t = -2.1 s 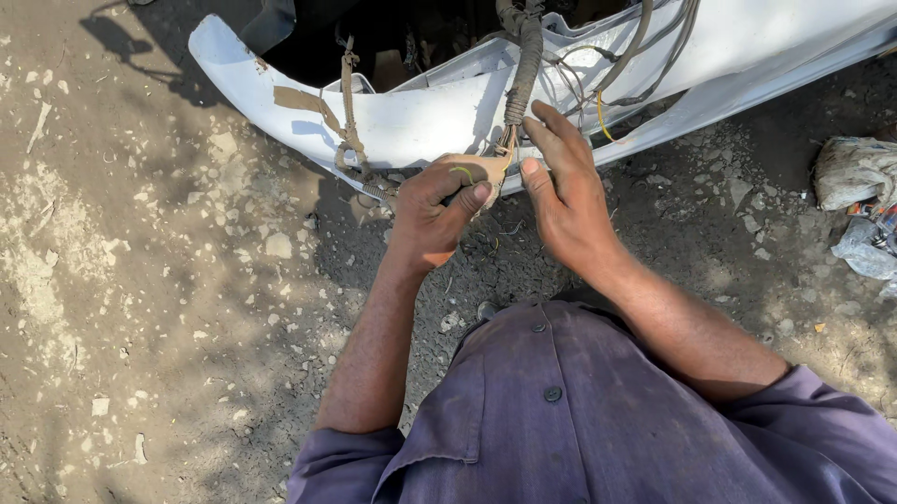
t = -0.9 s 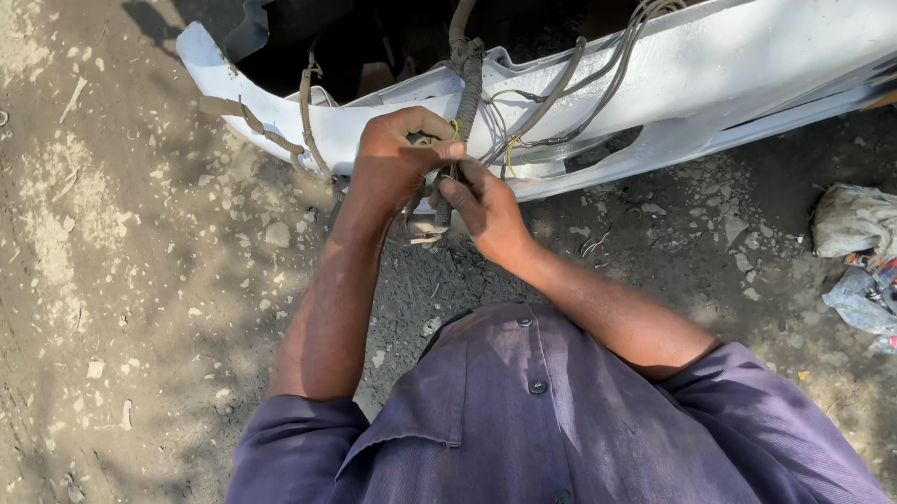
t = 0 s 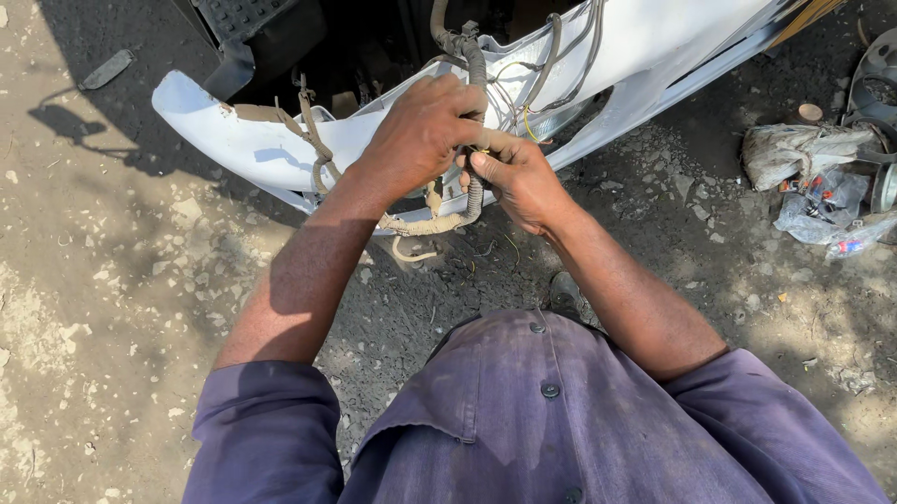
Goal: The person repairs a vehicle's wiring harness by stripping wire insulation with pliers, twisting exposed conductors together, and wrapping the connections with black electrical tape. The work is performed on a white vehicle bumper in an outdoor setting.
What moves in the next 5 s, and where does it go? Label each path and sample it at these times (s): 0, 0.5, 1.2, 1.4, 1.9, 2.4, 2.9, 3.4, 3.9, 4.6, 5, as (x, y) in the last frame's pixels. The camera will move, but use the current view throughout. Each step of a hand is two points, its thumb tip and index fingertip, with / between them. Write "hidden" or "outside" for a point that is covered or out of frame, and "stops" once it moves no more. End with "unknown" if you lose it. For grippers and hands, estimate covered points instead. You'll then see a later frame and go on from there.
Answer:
corrugated wiring harness: (475, 147) (473, 143) (468, 156) (469, 152) (490, 125) (499, 142) (494, 159) (499, 154) (499, 147) (489, 155) (498, 142)
black electrical tape roll: hidden hidden hidden hidden (470, 307) (480, 253) hidden hidden hidden hidden (441, 116)
left hand: (468, 146)/(487, 142) (468, 147)/(473, 123) (473, 151)/(473, 137) (475, 149)/(477, 135) (495, 332)/(485, 263) (517, 309)/(474, 219) outside/(529, 446) outside/(538, 484) (489, 499)/(533, 498) (528, 480)/(580, 467) (459, 135)/(450, 109)
right hand: (470, 159)/(453, 145) (482, 144)/(459, 152) (481, 152)/(458, 167) (477, 149)/(462, 164) (487, 126)/(473, 134) (500, 141)/(491, 149) (496, 159)/(489, 166) (497, 161)/(489, 165) (499, 156)/(490, 159) (499, 155)/(489, 155) (519, 129)/(485, 144)

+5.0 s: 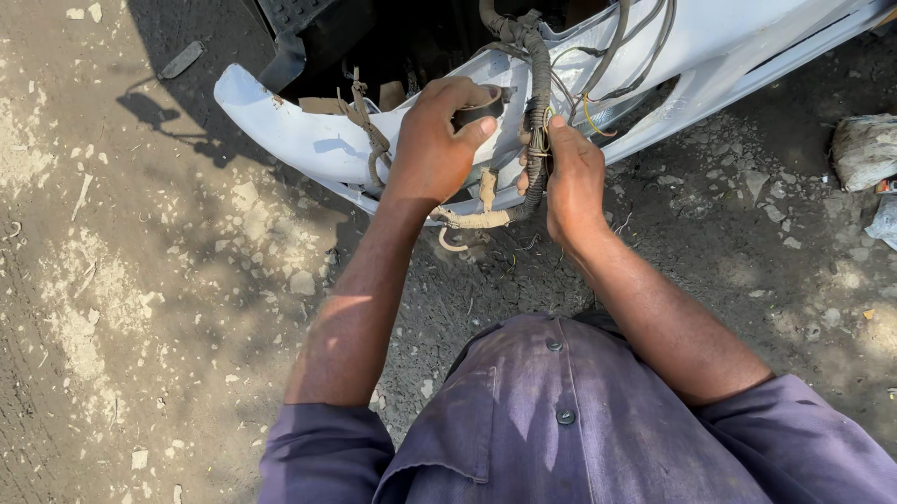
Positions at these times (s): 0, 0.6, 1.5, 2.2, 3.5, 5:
corrugated wiring harness: (538, 133) (546, 128) (554, 111) (542, 110) (513, 109) (523, 143)
black electrical tape roll: (479, 106) (508, 103) (527, 82) (506, 87) hidden (552, 119)
left hand: (497, 125)/(489, 99) (518, 121)/(521, 103) (527, 97)/(523, 86) (532, 69)/(520, 78) (538, 72)/(499, 60) (535, 147)/(522, 135)
right hand: (561, 119)/(525, 135) (555, 115)/(531, 119) (561, 95)/(542, 99) (562, 99)/(546, 107) (497, 115)/(499, 130) (511, 171)/(517, 154)

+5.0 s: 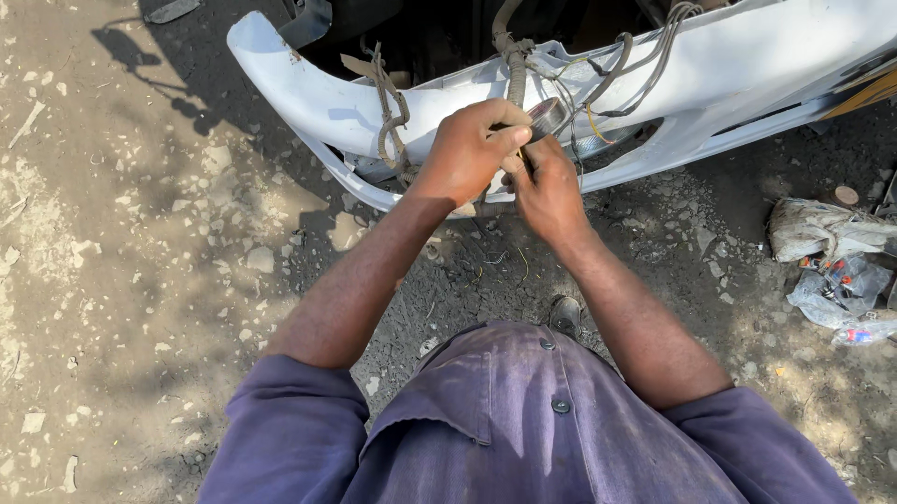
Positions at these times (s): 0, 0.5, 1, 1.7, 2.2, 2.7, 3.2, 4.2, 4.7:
corrugated wiring harness: (514, 140) (498, 151) (511, 155) (517, 167) (522, 172) (532, 166) (522, 169) (515, 166) (523, 168)
black electrical tape roll: (545, 118) (519, 143) (528, 137) (542, 127) (554, 150) (518, 184) (496, 173) (529, 146) (555, 141)
left hand: (528, 140)/(515, 130) (531, 125)/(516, 139) (503, 168)/(490, 175) (547, 139)/(512, 124) (545, 132)/(544, 136) (525, 150)/(528, 168) (509, 184)/(502, 193) (533, 148)/(531, 152) (535, 135)/(540, 123)
right hand: (501, 164)/(508, 149) (497, 179)/(497, 178) (514, 178)/(520, 172) (532, 167)/(515, 184) (522, 193)/(532, 171) (527, 204)/(546, 162) (528, 200)/(541, 174) stops

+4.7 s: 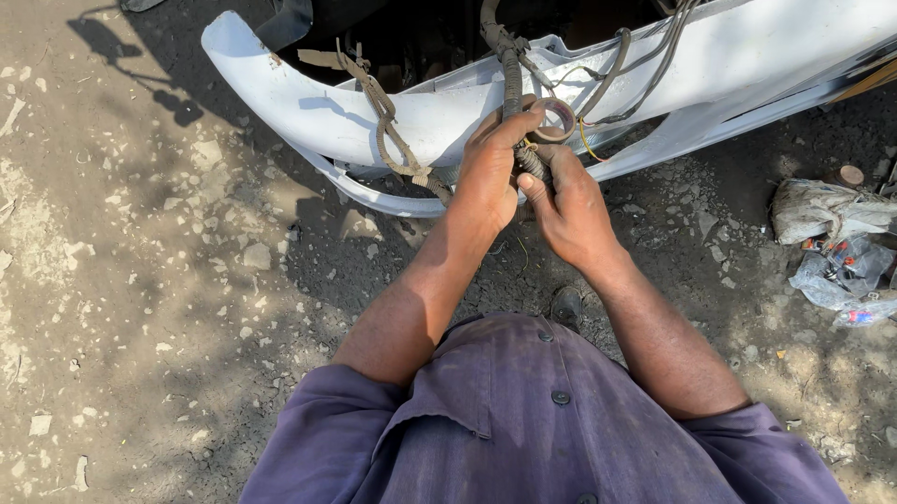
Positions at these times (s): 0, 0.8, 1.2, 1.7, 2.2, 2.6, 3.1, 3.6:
corrugated wiring harness: (520, 148) (535, 139) (530, 142) (538, 141) (522, 145) (514, 143) (507, 140) (517, 147)
black electrical tape roll: (552, 120) (501, 132) (511, 165) (522, 157) (506, 174) (533, 109) (515, 147) (503, 161)
left hand: (533, 114)/(537, 101) (523, 114)/(518, 114) (517, 138)/(520, 151) (524, 133)/(521, 142) (508, 191)/(501, 179) (536, 116)/(512, 115) (518, 150)/(502, 163) (512, 171)/(498, 175)
right hand: (521, 180)/(533, 153) (558, 124)/(539, 148) (549, 134)/(552, 142) (531, 165)/(547, 139) (533, 166)/(537, 141) (531, 169)/(529, 140) (523, 166)/(533, 154) (520, 174)/(528, 145)

